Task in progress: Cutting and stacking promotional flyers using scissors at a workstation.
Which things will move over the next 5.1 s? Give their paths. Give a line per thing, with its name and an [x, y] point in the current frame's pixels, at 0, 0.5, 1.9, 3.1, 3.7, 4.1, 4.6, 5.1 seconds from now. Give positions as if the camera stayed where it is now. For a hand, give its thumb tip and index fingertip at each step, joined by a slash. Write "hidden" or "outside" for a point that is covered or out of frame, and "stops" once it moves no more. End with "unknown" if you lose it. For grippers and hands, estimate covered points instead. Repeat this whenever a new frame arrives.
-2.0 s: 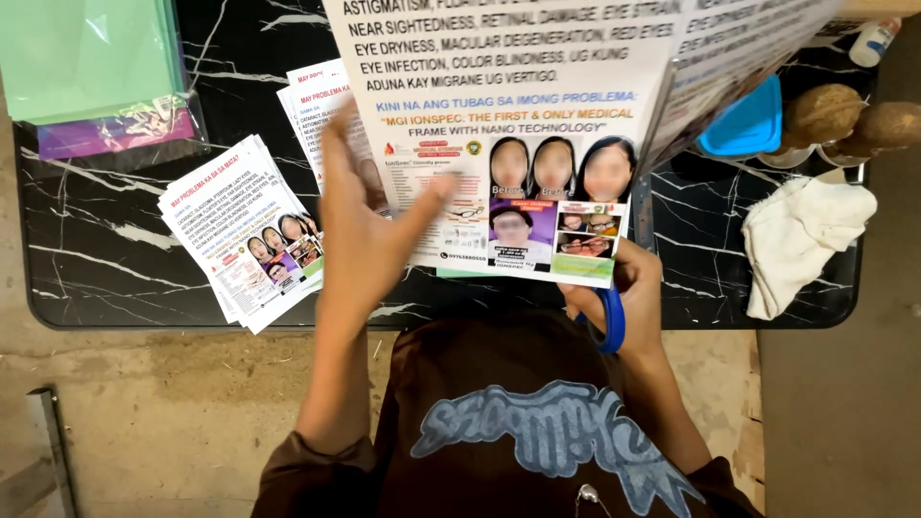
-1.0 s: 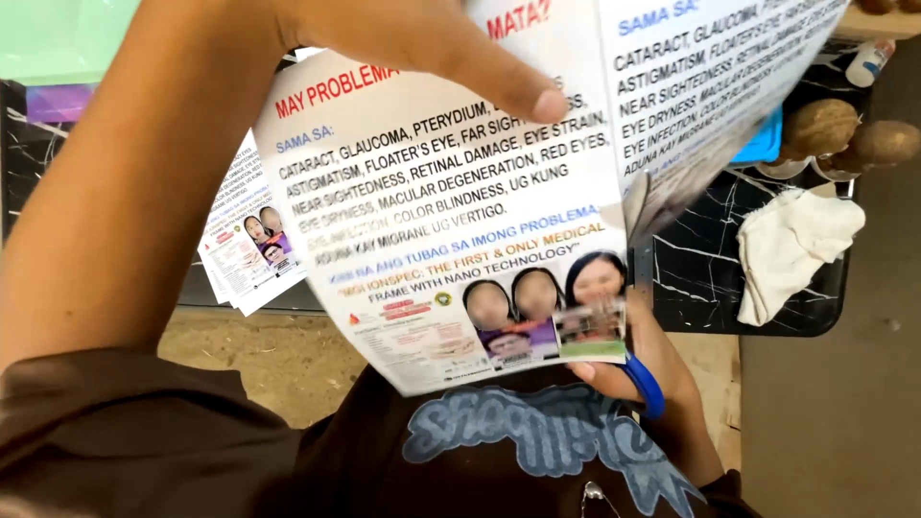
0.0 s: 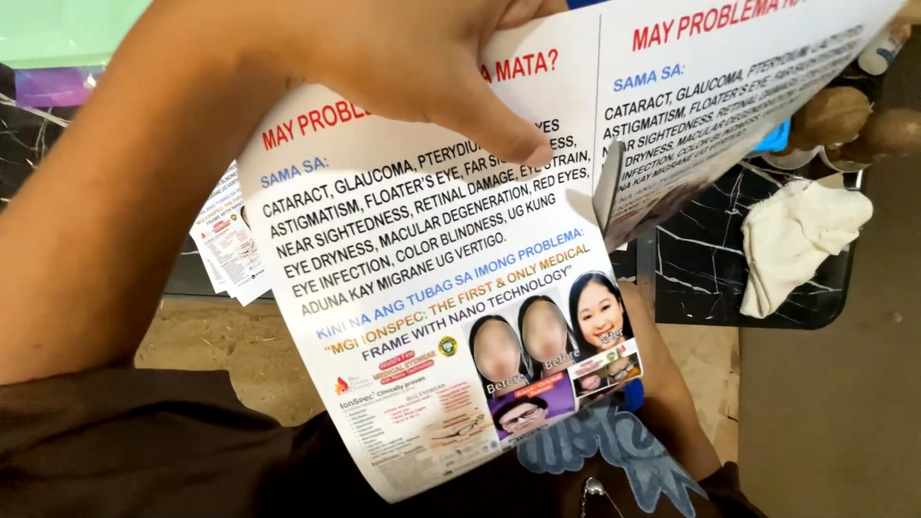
blue-handled scissors: [609, 201] [609, 187] [611, 164] [605, 294] [600, 299] [598, 308] [597, 315] [601, 317]
printed flyer: [446, 237] [444, 240] [448, 236] [469, 223] [479, 215] [477, 218] [482, 223] [487, 227]
printed flyer: [727, 101] [714, 103] [702, 92] [732, 111] [695, 130] [665, 125] [678, 124] [654, 114]
left hand: [535, 161]/[571, 89] [551, 134]/[570, 74] [555, 129]/[537, 98] [566, 129]/[549, 98] [583, 126]/[546, 137] [587, 125]/[542, 138] [588, 134]/[560, 139] [588, 137]/[551, 149]
right hand: [581, 352]/[596, 283] [584, 334]/[596, 276] [599, 315]/[601, 283] [553, 313]/[552, 260] [542, 315]/[546, 261] [539, 299]/[542, 266] [544, 300]/[551, 263] [545, 292]/[552, 261]

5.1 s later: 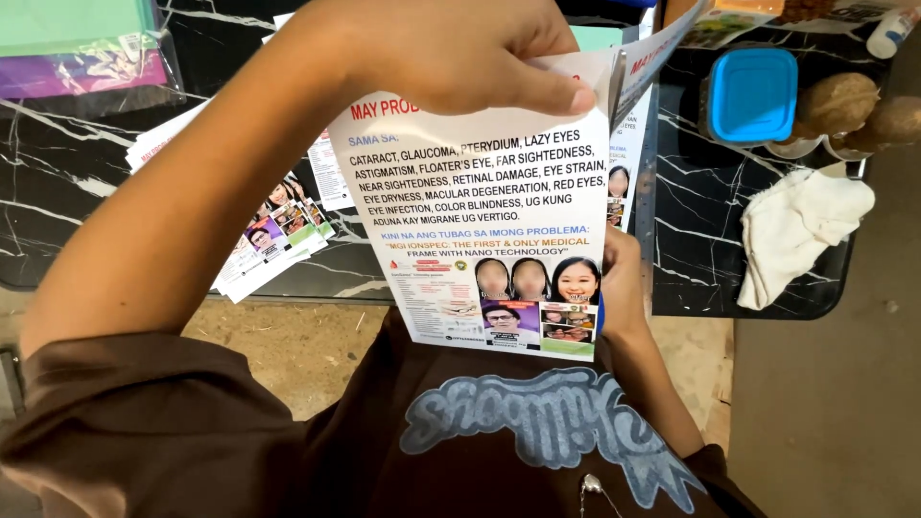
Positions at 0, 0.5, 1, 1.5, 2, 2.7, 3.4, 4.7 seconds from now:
blue-handled scissors: [602, 295] [594, 281] [568, 170] [575, 161] [572, 174] [574, 189] [579, 190] [604, 193]
printed flyer: [482, 201] [472, 191] [411, 163] [411, 171] [426, 157] [476, 205] [474, 208] [261, 193]
printed flyer: [651, 60] [629, 73] [566, 205] [566, 205] [566, 205] [566, 205] [566, 205] [544, 245]
left hand: [584, 102]/[546, 119] [576, 105]/[545, 125] [466, 82]/[456, 62] [405, 93]/[418, 62] [467, 73]/[459, 79] [541, 118]/[536, 115] [543, 120]/[538, 116] [462, 229]/[466, 218]
right hand: [543, 271]/[551, 239] [540, 262]/[547, 224] [537, 206]/[568, 212] [548, 197]/[588, 203] [544, 220]/[555, 202] [545, 263]/[532, 204] [550, 252]/[543, 200] [615, 229]/[632, 198]

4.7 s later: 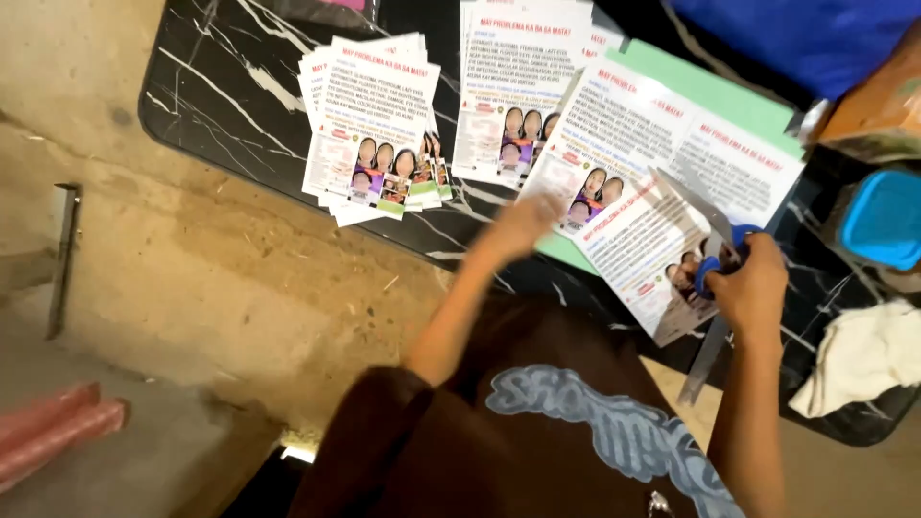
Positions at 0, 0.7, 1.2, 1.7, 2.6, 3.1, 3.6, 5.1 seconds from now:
blue-handled scissors: [711, 230] [767, 147] [671, 152] [664, 156] [674, 156] [669, 173] [669, 166] [667, 182]
printed flyer: [371, 129] [371, 129] [371, 129] [371, 129] [398, 95] [404, 103] [412, 101] hidden
printed flyer: [655, 256] [650, 168] [529, 39] [525, 34] [497, 45] stops
stack of flyers: [374, 132] [374, 132] [374, 132] [374, 132] [380, 82] [382, 98] [390, 94] [522, 73]
left hand: [552, 222]/[558, 214] [553, 166]/[562, 167] [456, 98]/[454, 71] [496, 103]/[446, 79] [366, 109]/[285, 105] [388, 146]/[309, 125] [399, 142]/[333, 118] [483, 132]/[470, 93]
right hand: [709, 268]/[739, 243] [689, 177]/[690, 182] [638, 192]/[659, 189] [635, 195]/[651, 192] [661, 197]/[684, 192] [651, 213]/[681, 210] [646, 205]/[696, 188] [572, 137]/[588, 97]

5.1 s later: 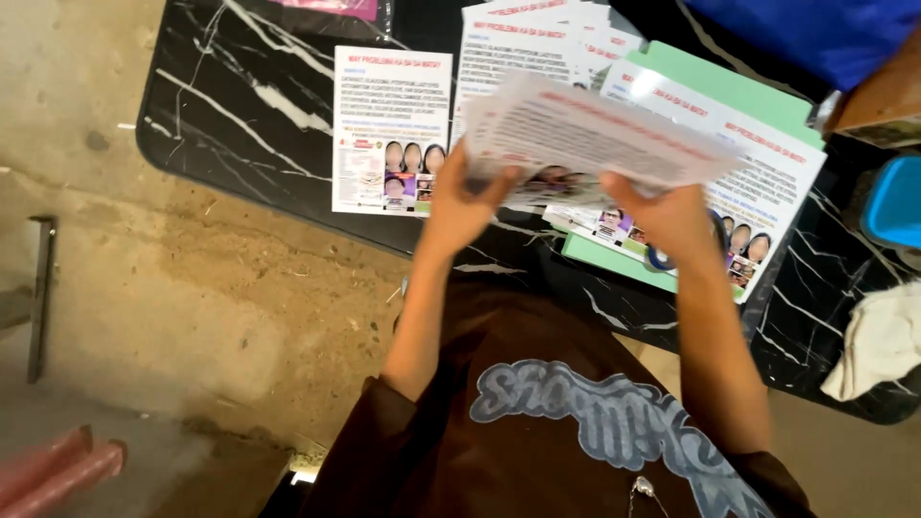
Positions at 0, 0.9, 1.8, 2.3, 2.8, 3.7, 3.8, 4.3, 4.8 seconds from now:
stack of flyers: [590, 144] [697, 144] [703, 156] [696, 150] [694, 159] [710, 106] [681, 109] [581, 131] [555, 130]
left hand: [513, 170]/[498, 131] [634, 155]/[619, 71] [644, 160]/[634, 65] [618, 150]/[613, 77] [631, 146]/[614, 75] [605, 140]/[588, 103] [591, 154]/[578, 103] [394, 180]/[316, 148] [400, 182]/[332, 156]
right hand: [604, 178]/[620, 139] [688, 170]/[762, 126] [701, 167]/[769, 131] [682, 165]/[738, 129] [680, 160]/[730, 125] [694, 150]/[712, 123] [677, 151]/[691, 122] [596, 167]/[602, 139] [573, 173]/[576, 145]

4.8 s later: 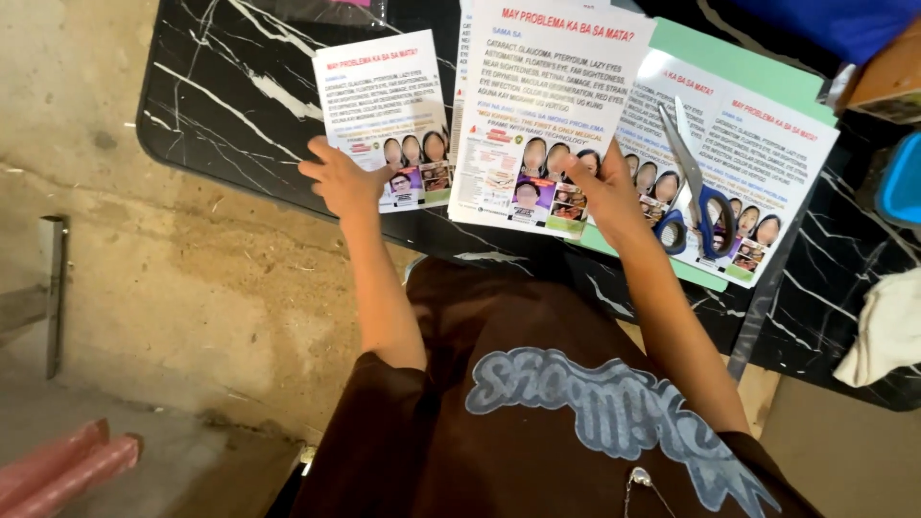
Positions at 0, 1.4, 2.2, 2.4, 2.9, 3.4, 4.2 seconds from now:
stack of flyers: [547, 115] [383, 123] [336, 124] [334, 119] [374, 121] [387, 170] [383, 137]
printed flyer: [386, 122] hidden [351, 198] [351, 198] [351, 198] [351, 198] hidden
left hand: [394, 172]/[324, 146] [349, 157]/[333, 168] [293, 140]/[279, 123] [287, 142]/[278, 128] [351, 144]/[316, 145] [357, 165]/[318, 154] [360, 158]/[332, 166]
right hand: [567, 159]/[570, 131] [412, 135]/[444, 117] [407, 135]/[403, 106] [396, 131]/[394, 86] [403, 124]/[422, 79] [418, 150]/[413, 117] [431, 141]/[434, 109]

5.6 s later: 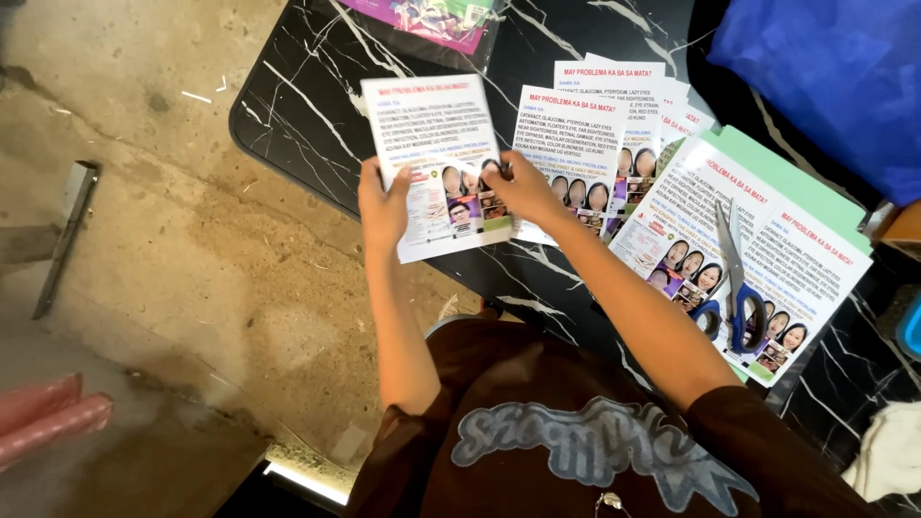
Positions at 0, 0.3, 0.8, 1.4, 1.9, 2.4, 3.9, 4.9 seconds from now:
printed flyer: [567, 163] [573, 160] [572, 144] stops
stack of flyers: [439, 165] [431, 147] [422, 169] [425, 193] [423, 166] [425, 167] [444, 168] [439, 176]
left hand: [405, 168]/[395, 163] [393, 174]/[383, 162] [370, 200]/[342, 175] [395, 221]/[362, 203] [391, 210]/[373, 198] [391, 182]/[372, 175] [434, 99]/[421, 89] [385, 243]/[364, 240]
right hand: [484, 174]/[498, 163] [471, 162]/[483, 125] [470, 171]/[468, 141] [470, 196]/[471, 179] [471, 196]/[478, 163] [512, 219]/[520, 177] [461, 253]/[454, 235] [512, 257]/[525, 223]

